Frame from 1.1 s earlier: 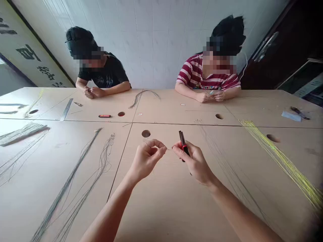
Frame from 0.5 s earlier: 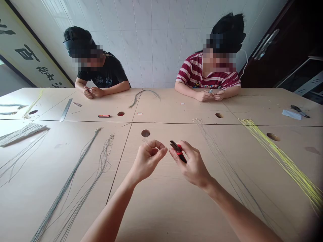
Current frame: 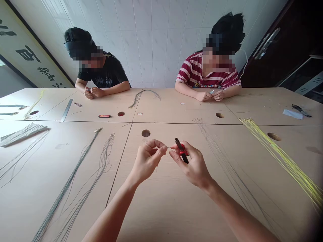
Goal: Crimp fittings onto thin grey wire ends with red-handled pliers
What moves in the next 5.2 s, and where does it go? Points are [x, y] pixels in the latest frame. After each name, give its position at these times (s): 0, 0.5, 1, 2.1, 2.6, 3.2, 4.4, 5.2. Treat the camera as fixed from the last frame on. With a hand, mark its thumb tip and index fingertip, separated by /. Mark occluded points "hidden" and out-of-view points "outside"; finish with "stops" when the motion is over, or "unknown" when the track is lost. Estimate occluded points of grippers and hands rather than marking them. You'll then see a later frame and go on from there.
right hand: [171, 152]/[172, 151] [175, 151]/[177, 156] [175, 152]/[178, 158] [174, 152]/[177, 158] [174, 152]/[176, 157] [175, 153]/[176, 157] [175, 155]/[177, 160] [178, 154]/[180, 158]

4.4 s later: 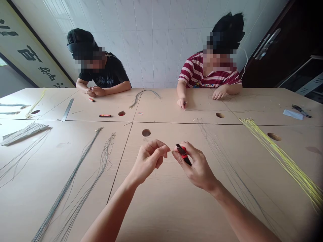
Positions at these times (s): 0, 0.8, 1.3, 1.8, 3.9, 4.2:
red-handled pliers: [183, 153] [186, 153] [230, 140] [208, 152] hidden hidden
thin grey wire: [171, 151] [172, 151] [171, 167] [169, 182] hidden hidden
left hand: [166, 147]/[165, 156] [165, 147]/[168, 149] [134, 179]/[136, 174] [160, 160]/[160, 158] [191, 115]/[188, 114] [193, 116]/[190, 114]
right hand: [175, 153]/[177, 158] [178, 152]/[180, 157] [217, 139]/[219, 143] [201, 153]/[205, 157] outside outside

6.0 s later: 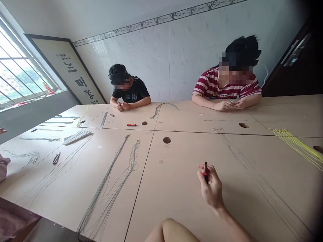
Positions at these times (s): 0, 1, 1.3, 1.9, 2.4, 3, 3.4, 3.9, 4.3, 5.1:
red-handled pliers: [206, 173] [207, 171] [205, 171] [200, 168] [177, 163] [168, 156] [142, 146] [146, 144] [151, 142] [201, 118]
thin grey wire: hidden hidden hidden hidden hidden hidden [133, 170] [140, 154] [144, 151] hidden
right hand: [201, 171]/[199, 168] [201, 170]/[200, 168] [200, 169]/[199, 168] [194, 166]/[193, 166] [172, 163]/[171, 163] [164, 157]/[163, 157] [141, 150]/[137, 148] [140, 144]/[140, 144] [145, 138]/[145, 138] [193, 114]/[194, 114]

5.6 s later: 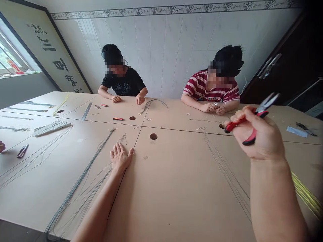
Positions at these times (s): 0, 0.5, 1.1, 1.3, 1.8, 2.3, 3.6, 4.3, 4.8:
red-handled pliers: [251, 121] [224, 140] [197, 159] [197, 154] [200, 145] [197, 143] [191, 146] [195, 147] [196, 146]
thin grey wire: hidden hidden [189, 181] [190, 179] [194, 170] [190, 165] [183, 167] [184, 165] [184, 164]
left hand: [131, 149]/[119, 145] [112, 155]/[104, 145] [145, 160]/[149, 157] [180, 155]/[183, 148] [187, 141]/[186, 145] [180, 143]/[180, 146] [182, 143]/[190, 145] [185, 146]/[189, 148] [183, 144]/[181, 149]

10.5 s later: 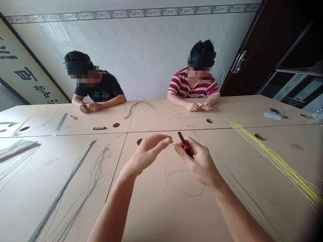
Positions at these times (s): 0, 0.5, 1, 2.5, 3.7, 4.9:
red-handled pliers: [186, 145] [184, 131] [185, 140] [187, 146] [188, 149] [187, 149]
thin grey wire: [174, 172] [174, 162] [147, 129] [154, 137] [176, 166] [162, 146]
left hand: [172, 139]/[174, 142] [165, 145]/[162, 166] [79, 124]/[68, 126] [107, 130]/[119, 121] [176, 153]/[177, 171] [145, 148]/[155, 177]
right hand: [176, 145]/[179, 151] [174, 129]/[176, 136] [177, 132]/[177, 140] [177, 140]/[176, 146] [179, 144]/[179, 148] [177, 146]/[178, 150]

